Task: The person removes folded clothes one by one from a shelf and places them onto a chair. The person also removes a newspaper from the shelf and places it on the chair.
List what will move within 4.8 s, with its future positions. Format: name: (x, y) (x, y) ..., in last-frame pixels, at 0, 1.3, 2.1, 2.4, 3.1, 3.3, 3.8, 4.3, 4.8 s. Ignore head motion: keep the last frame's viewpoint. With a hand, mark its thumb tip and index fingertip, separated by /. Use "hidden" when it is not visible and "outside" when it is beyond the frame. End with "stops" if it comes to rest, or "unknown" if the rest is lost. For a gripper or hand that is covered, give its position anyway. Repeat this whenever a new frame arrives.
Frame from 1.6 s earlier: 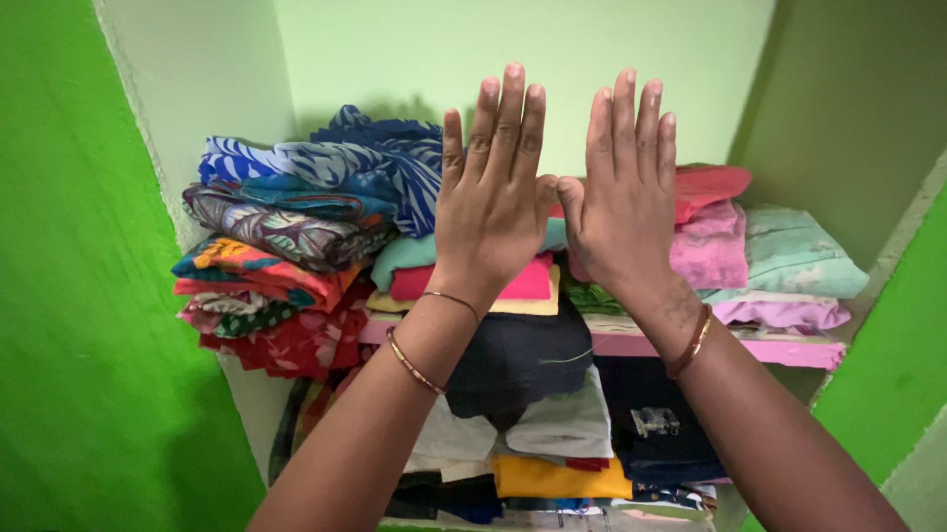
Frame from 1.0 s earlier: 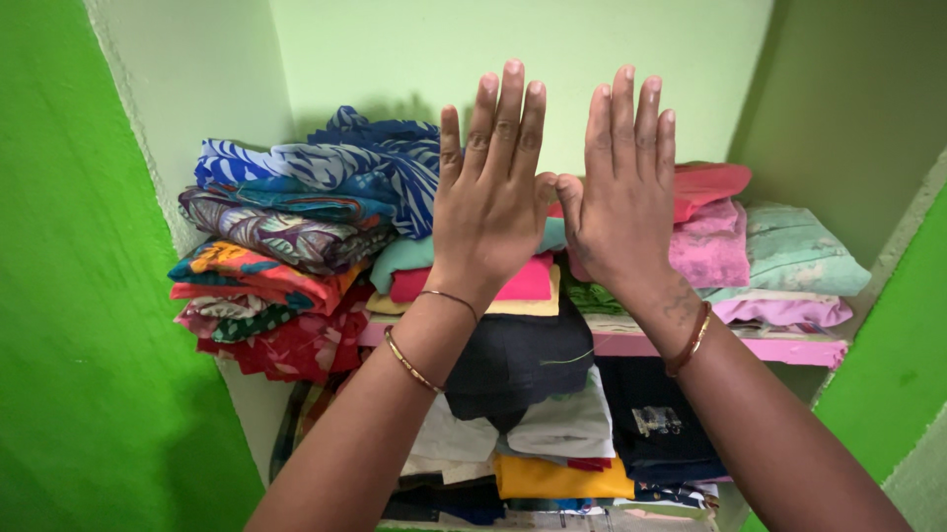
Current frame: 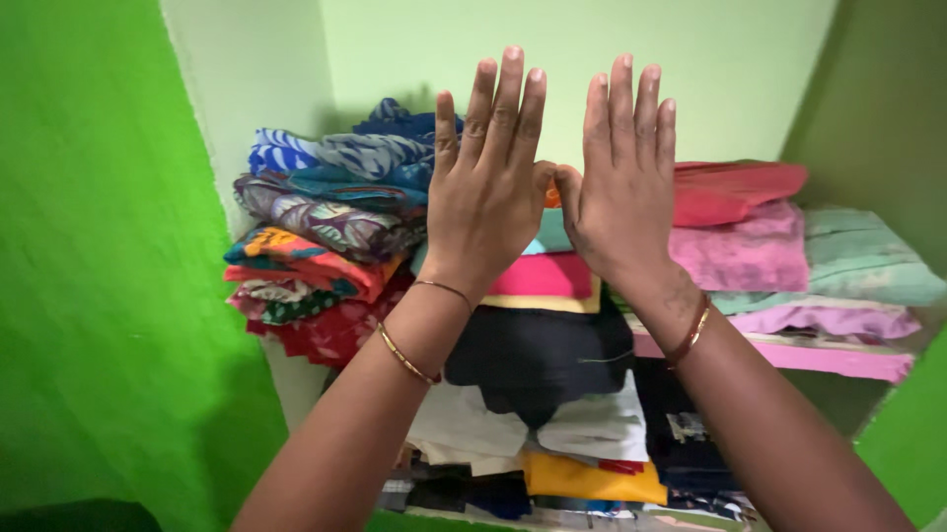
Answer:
royal blue and white patterned cloth: (363, 151) (409, 106) outside outside outside outside stops
turquoise cloth with white motifs: (355, 183) (355, 183) (355, 183) (355, 183) (355, 183) (355, 183) (355, 183) (355, 183) (360, 147)
left hand: (557, 154)/(533, 72) (426, 141)/(296, 109) outside outside outside outside (123, 523)/(0, 512) (391, 218)/(344, 149) (331, 151)/(328, 166)
right hand: (555, 161)/(604, 77) (487, 79)/(464, 64) (166, 520)/outside outside outside outside (142, 511)/(187, 412) (402, 217)/(437, 155) (383, 212)/(394, 128)

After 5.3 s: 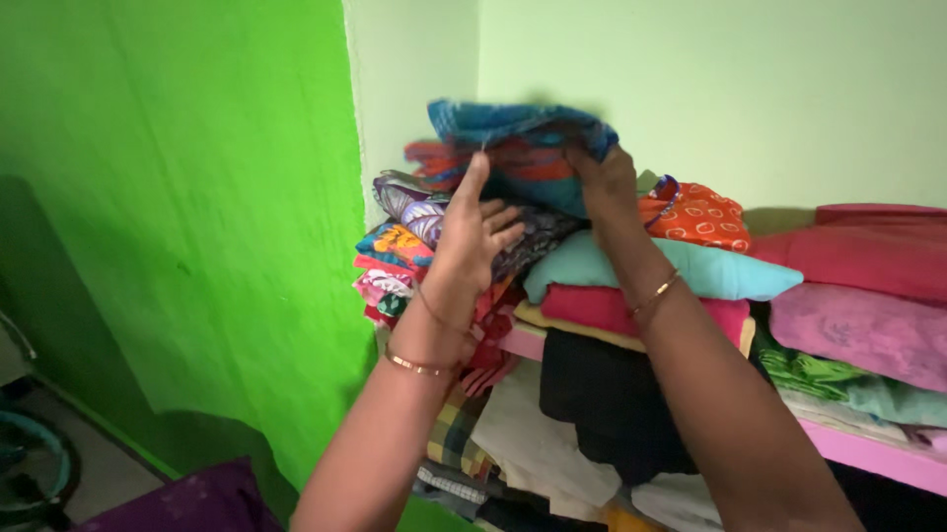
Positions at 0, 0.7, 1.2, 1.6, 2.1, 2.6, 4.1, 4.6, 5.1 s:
turquoise cloth with white motifs: (515, 148) (423, 183) (248, 470) outside outside outside stops
purple leaf-print cloth: (422, 211) (422, 211) (422, 211) hidden hidden hidden (500, 173) (464, 229) (169, 475)
left hand: (474, 165)/(479, 178) (390, 159)/(383, 171) (134, 506)/(152, 484) outside outside outside (460, 173)/(477, 135) (362, 264)/(352, 215) outside
right hand: (569, 152)/(565, 142) (585, 231)/(552, 232) (429, 372)/(351, 358) outside outside outside (531, 216)/(549, 175) (589, 216)/(499, 175) (332, 396)/(260, 373)

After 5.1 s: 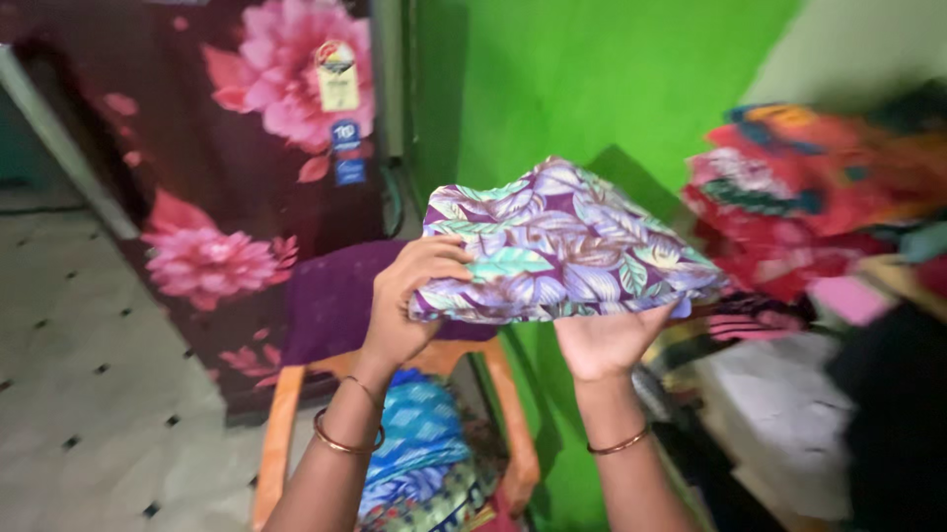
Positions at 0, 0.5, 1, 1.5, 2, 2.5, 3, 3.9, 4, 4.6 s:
purple leaf-print cloth: (559, 251) (397, 366) (416, 426) (435, 436) (435, 436) (435, 436) (435, 436) (435, 436) (435, 436) hidden
coral cloth with yellow and blue flowers: (829, 155) (829, 155) (829, 155) (829, 155) (829, 155) (901, 151) (916, 133) (586, 240) (518, 280) (416, 406)
left hand: (451, 304)/(464, 277) (333, 423)/(355, 405) (359, 463)/(369, 452) (476, 338)/(476, 293) (904, 236)/outside (871, 132)/(858, 153) outside (470, 194)/(520, 179) (410, 248)/(442, 235) (352, 410)/(358, 397)
right hand: (678, 275)/(613, 213) (458, 372)/(426, 352) (478, 460)/(465, 464) (505, 324)/(554, 292) outside (900, 251)/outside outside (800, 271)/(737, 208) (699, 291)/(647, 237) (486, 394)/(465, 375)

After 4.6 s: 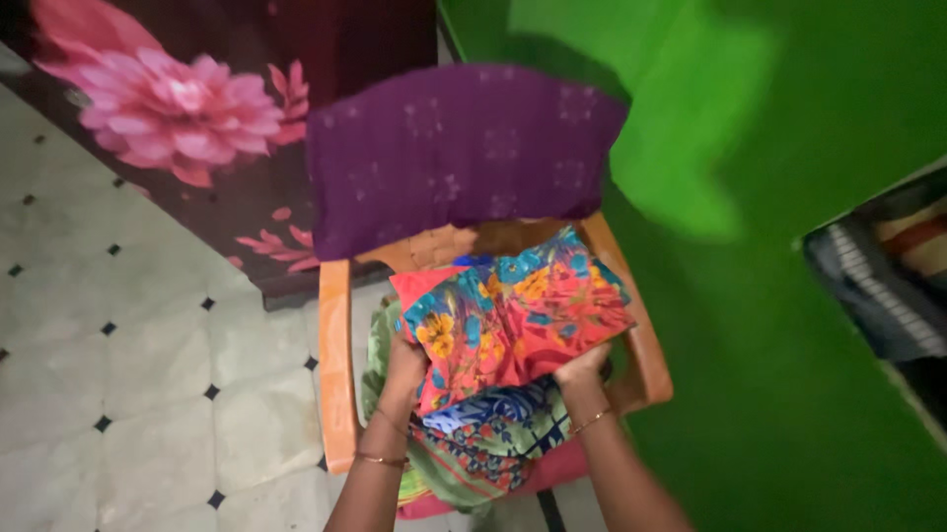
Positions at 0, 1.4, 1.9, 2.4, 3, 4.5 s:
coral cloth with yellow and blue flowers: (511, 322) hidden hidden hidden outside outside
white cloth with pink flowers: outside outside outside hidden hidden (507, 325)

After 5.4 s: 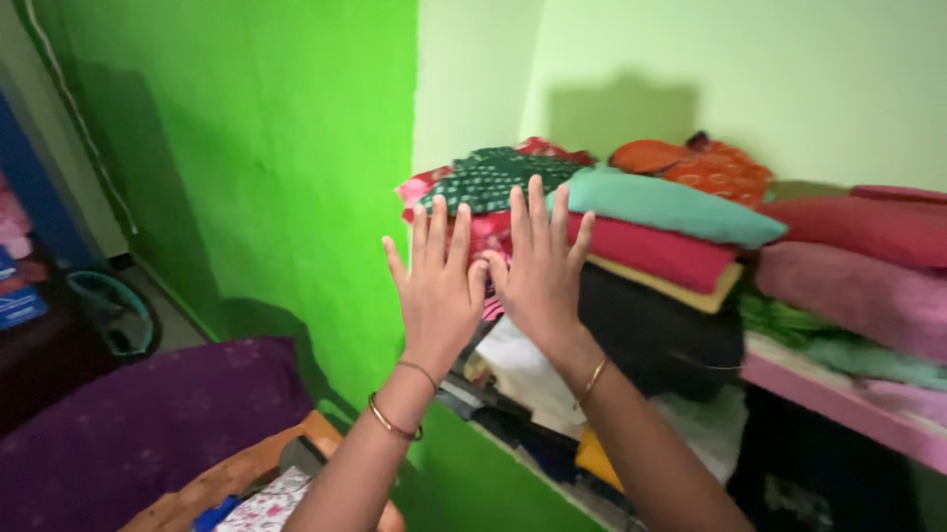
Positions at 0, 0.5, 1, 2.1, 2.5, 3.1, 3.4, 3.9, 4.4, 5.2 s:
green dotted and red floral clothes bundle: (488, 185) (488, 185) (501, 172) (439, 205) (314, 317) (174, 519) outside outside outside outside
left hand: (480, 262)/(462, 209) (519, 218)/(510, 170) (552, 240)/(549, 197) (419, 212)/(446, 166) (270, 355)/(316, 302) outside outside outside (282, 443)/(253, 394) (648, 257)/(659, 167)
right hand: (488, 255)/(522, 192) (552, 223)/(563, 174) (565, 209)/(569, 171) (550, 211)/(483, 197) (408, 269)/(354, 248) (278, 473)/(240, 475) outside/(303, 529) outside/(357, 520) (296, 440)/(330, 381) (701, 240)/(768, 175)

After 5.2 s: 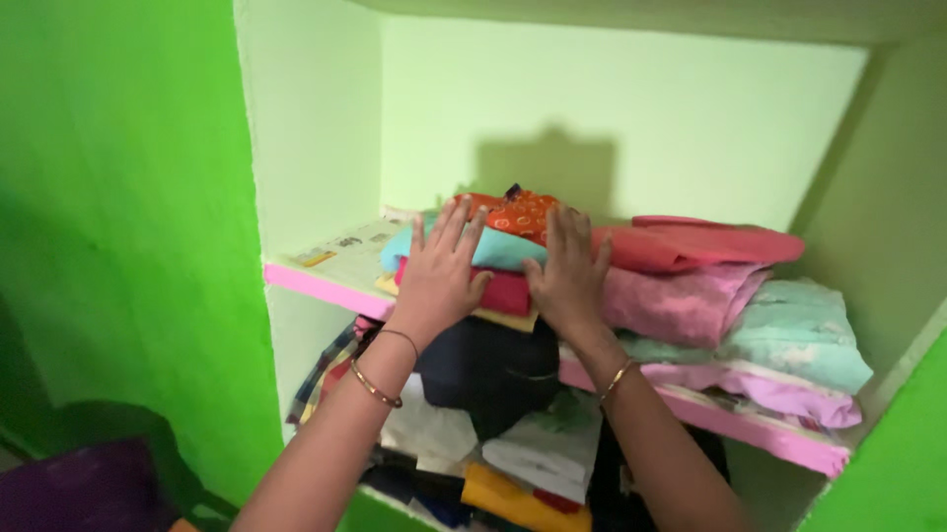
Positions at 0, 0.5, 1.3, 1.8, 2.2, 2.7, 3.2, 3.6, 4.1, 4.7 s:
orange patterned and mint clothes bundle: (503, 229) (512, 227) (504, 176) (312, 360) outside outside outside outside hidden hidden
left hand: (486, 280)/(480, 210) (515, 246)/(528, 211) (451, 178)/(454, 146) (195, 423)/(250, 384) outside outside outside (187, 448)/(153, 390) (499, 315)/(487, 245) (501, 309)/(529, 252)
right hand: (525, 263)/(559, 211) (552, 250)/(578, 209) (577, 238)/(515, 226) (377, 337)/(317, 327) (204, 509)/(150, 522) outside outside (209, 447)/(245, 380) (511, 309)/(548, 249) (577, 292)/(581, 256)

